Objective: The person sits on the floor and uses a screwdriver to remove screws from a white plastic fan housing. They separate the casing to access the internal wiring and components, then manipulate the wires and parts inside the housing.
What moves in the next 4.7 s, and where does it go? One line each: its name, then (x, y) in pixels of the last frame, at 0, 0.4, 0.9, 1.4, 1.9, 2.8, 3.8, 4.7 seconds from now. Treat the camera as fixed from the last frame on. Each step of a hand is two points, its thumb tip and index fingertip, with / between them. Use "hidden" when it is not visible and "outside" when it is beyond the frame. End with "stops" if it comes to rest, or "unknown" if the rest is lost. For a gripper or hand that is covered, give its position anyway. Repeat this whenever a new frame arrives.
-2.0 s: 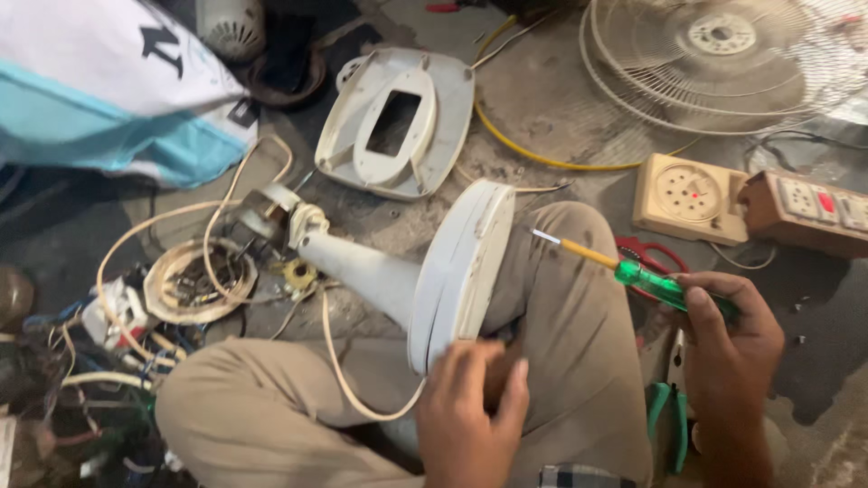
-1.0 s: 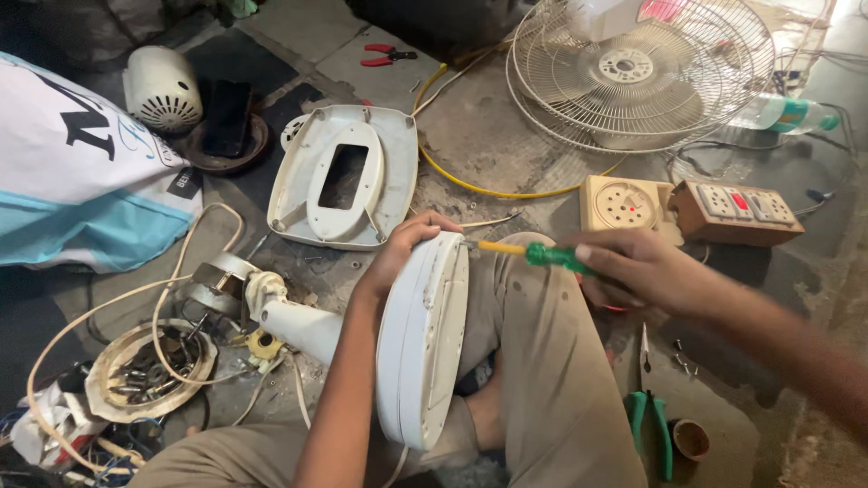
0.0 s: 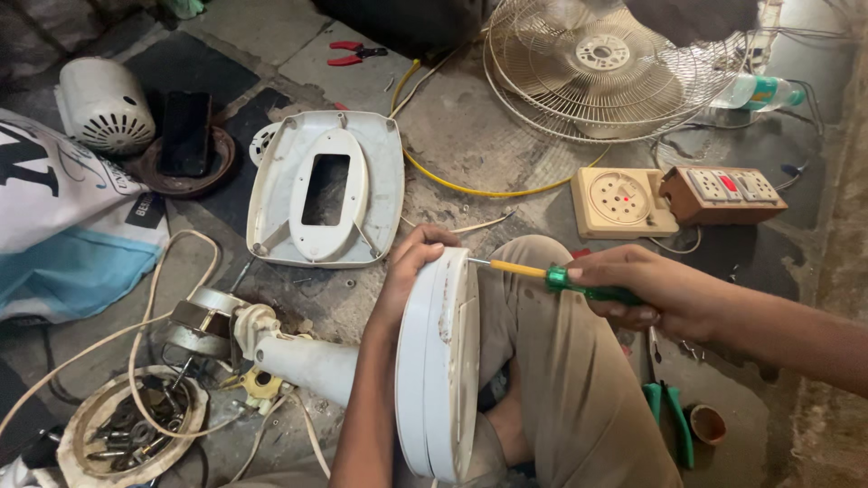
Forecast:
green and yellow screwdriver: (556, 278) (560, 277) (561, 283) (555, 277) (555, 268) (542, 277) (546, 253) (553, 263)
white fan base housing with neck and motor: (429, 363) (433, 363) (431, 369) (432, 363) (432, 339) (436, 273) (433, 283) (432, 350)
right hand: (578, 273)/(571, 293) (577, 272)/(559, 292) (582, 275)/(566, 295) (577, 296)/(549, 256) (599, 284)/(551, 256) (555, 291)/(538, 268) (672, 205)/(619, 204) (594, 284)/(595, 263)

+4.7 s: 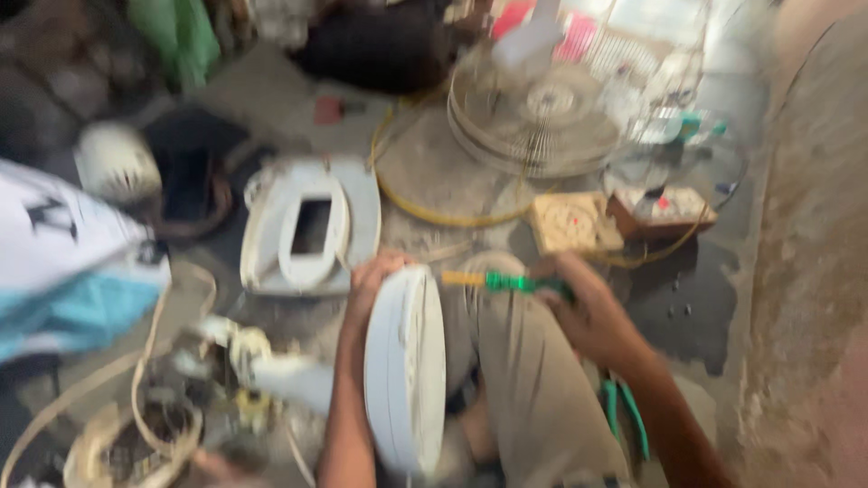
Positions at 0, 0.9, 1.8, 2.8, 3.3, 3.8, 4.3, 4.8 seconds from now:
green and yellow screwdriver: (499, 281) (481, 273) (485, 276) (487, 272) stops
left hand: (396, 265)/(409, 266) (385, 260)/(397, 262) (390, 263)/(406, 264) (389, 260)/(401, 249) (387, 259)/(398, 243) (390, 256)/(402, 237) stops
right hand: (538, 298)/(536, 278) (528, 288)/(517, 274) (516, 294)/(530, 246) (523, 280)/(517, 269) (520, 272)/(515, 261) (525, 263)/(515, 260) (518, 282)/(535, 236) (526, 278)/(529, 251)

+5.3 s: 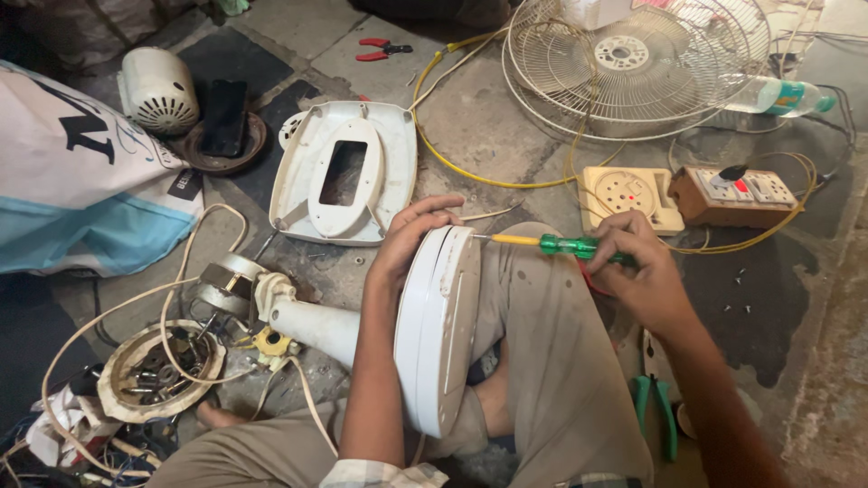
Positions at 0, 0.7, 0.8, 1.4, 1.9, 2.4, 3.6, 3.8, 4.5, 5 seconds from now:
green and yellow screwdriver: (551, 244) (555, 255) (558, 259) (562, 265) (583, 288) (594, 288) (518, 253) (515, 229) (629, 268) (583, 281)
white fan base housing with neck and motor: (430, 329) (433, 330) (433, 331) (431, 335) (440, 352) (448, 349) (428, 330) (431, 296) (448, 266) (444, 256)
left hand: (445, 220)/(459, 202) (448, 220)/(466, 204) (449, 221)/(468, 203) (453, 224)/(474, 209) (469, 243)/(492, 231) (480, 244)/(505, 231) (455, 230)/(475, 199) (438, 205)/(447, 161) (426, 258)/(409, 233) (446, 369)/(486, 357)
right hand: (588, 265)/(593, 256) (597, 261)/(589, 235) (589, 247)/(567, 263) (579, 260)/(575, 275) (579, 301)/(590, 269) (593, 281)/(598, 262) (491, 259)/(489, 243) (484, 232)/(479, 220) (632, 289)/(639, 261) (627, 289)/(645, 261)

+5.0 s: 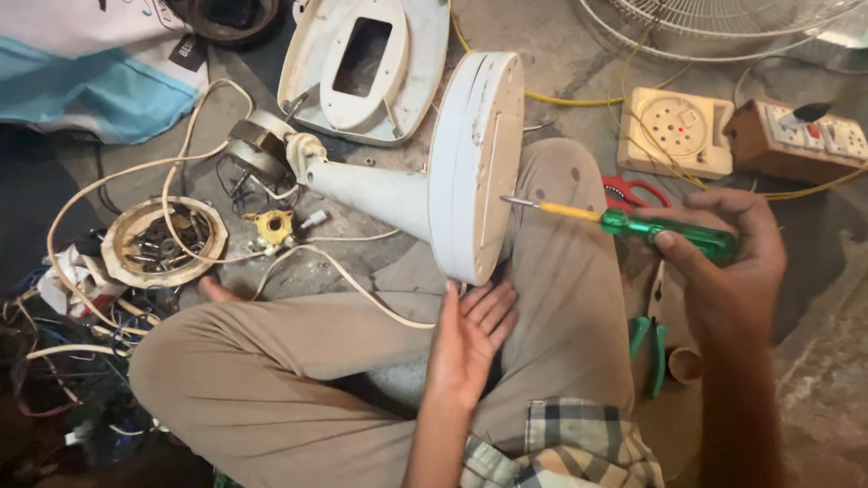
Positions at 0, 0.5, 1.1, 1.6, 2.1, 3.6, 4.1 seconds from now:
green and yellow screwdriver: (614, 221) (597, 225) (588, 205) (598, 200) (603, 213) (702, 234) (695, 230)
left hand: (447, 291)/(490, 285) (446, 273)/(441, 259) (486, 256)/(452, 201) (492, 263)/(465, 198) (520, 247)/(469, 212) (487, 253)/(464, 218) (571, 285)/(567, 260)
right hand: (661, 237)/(692, 209) (651, 231)/(669, 219) (637, 231)/(646, 218) (646, 226)/(660, 196) (652, 241)/(659, 235) (702, 257)/(713, 227) (696, 251)/(699, 229)

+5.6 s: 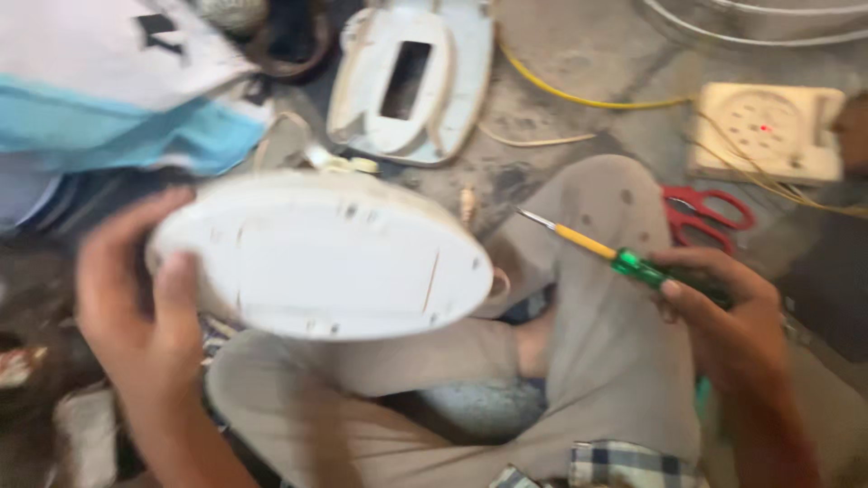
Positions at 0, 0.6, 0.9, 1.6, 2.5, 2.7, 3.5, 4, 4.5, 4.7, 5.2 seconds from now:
green and yellow screwdriver: (628, 263) (563, 288) (544, 312) (573, 296) (542, 259) (559, 263) (599, 278) (607, 266) (623, 274) (621, 283) (630, 287)
white fan base housing with neck and motor: (323, 255) (334, 351) (326, 355) (350, 277) (370, 253) (395, 254) (460, 260) (445, 262) (451, 266) (450, 270) (460, 273)
left hand: (180, 253)/(165, 214) (198, 397)/(203, 373) (181, 407)/(186, 390) (260, 207)/(233, 224) (284, 132)/(252, 159) (330, 136)/(299, 152) (428, 156)/(386, 165) (432, 245)/(390, 192) (428, 266)/(406, 206) (441, 263)/(407, 216) (449, 257)/(419, 229)
right hand: (667, 290)/(661, 262) (611, 307)/(612, 278) (590, 320)/(601, 285) (625, 324)/(705, 321) (576, 298)/(668, 279) (584, 300)/(675, 275) (636, 316)/(645, 293) (664, 293)/(678, 271) (621, 279)/(626, 249) (687, 299)/(648, 267) (675, 333)/(721, 297)

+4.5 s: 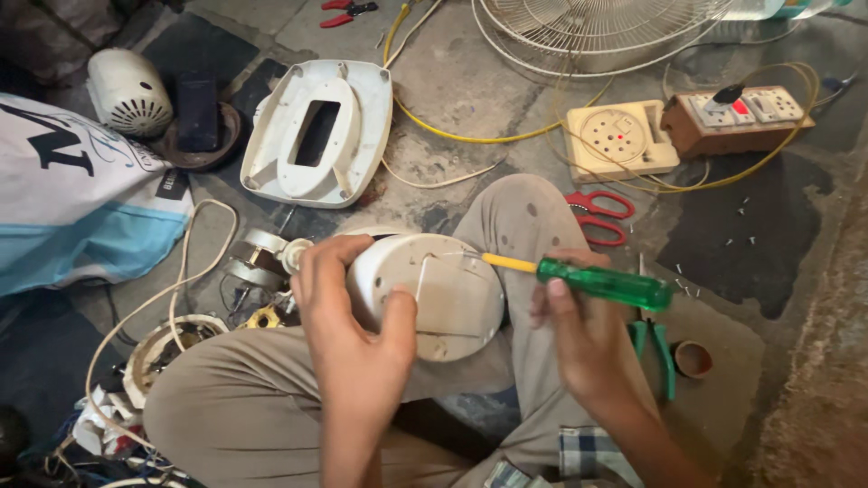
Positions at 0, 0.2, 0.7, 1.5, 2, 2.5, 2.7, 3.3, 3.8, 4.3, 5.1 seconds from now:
green and yellow screwdriver: (553, 271) (553, 277) (559, 278) (561, 288) (625, 373) (673, 418) (665, 425) (634, 412) (642, 407) (633, 394) (666, 419)
white fan base housing with neck and motor: (414, 290) (413, 294) (422, 295) (421, 300) (422, 315) (459, 348) (459, 365) (465, 392) (490, 409) (469, 389) (458, 379)
left hand: (394, 293)/(366, 245) (405, 287)/(369, 253) (410, 281)/(381, 263) (405, 306)/(387, 282) (435, 361)/(416, 344) (444, 397)/(435, 384) (448, 422)/(443, 411) (469, 461)/(468, 455) outside outside/(471, 474) (485, 459)/(474, 463)
right hand: (552, 275)/(550, 251) (601, 275)/(569, 259) (602, 305)/(624, 267) (609, 309)/(601, 279) (667, 377)/(657, 372) (662, 423)/(664, 424) (661, 426)/(676, 401) (647, 408)/(646, 422) (645, 422)/(656, 410) (646, 358)/(644, 398) (685, 409)/(678, 401)

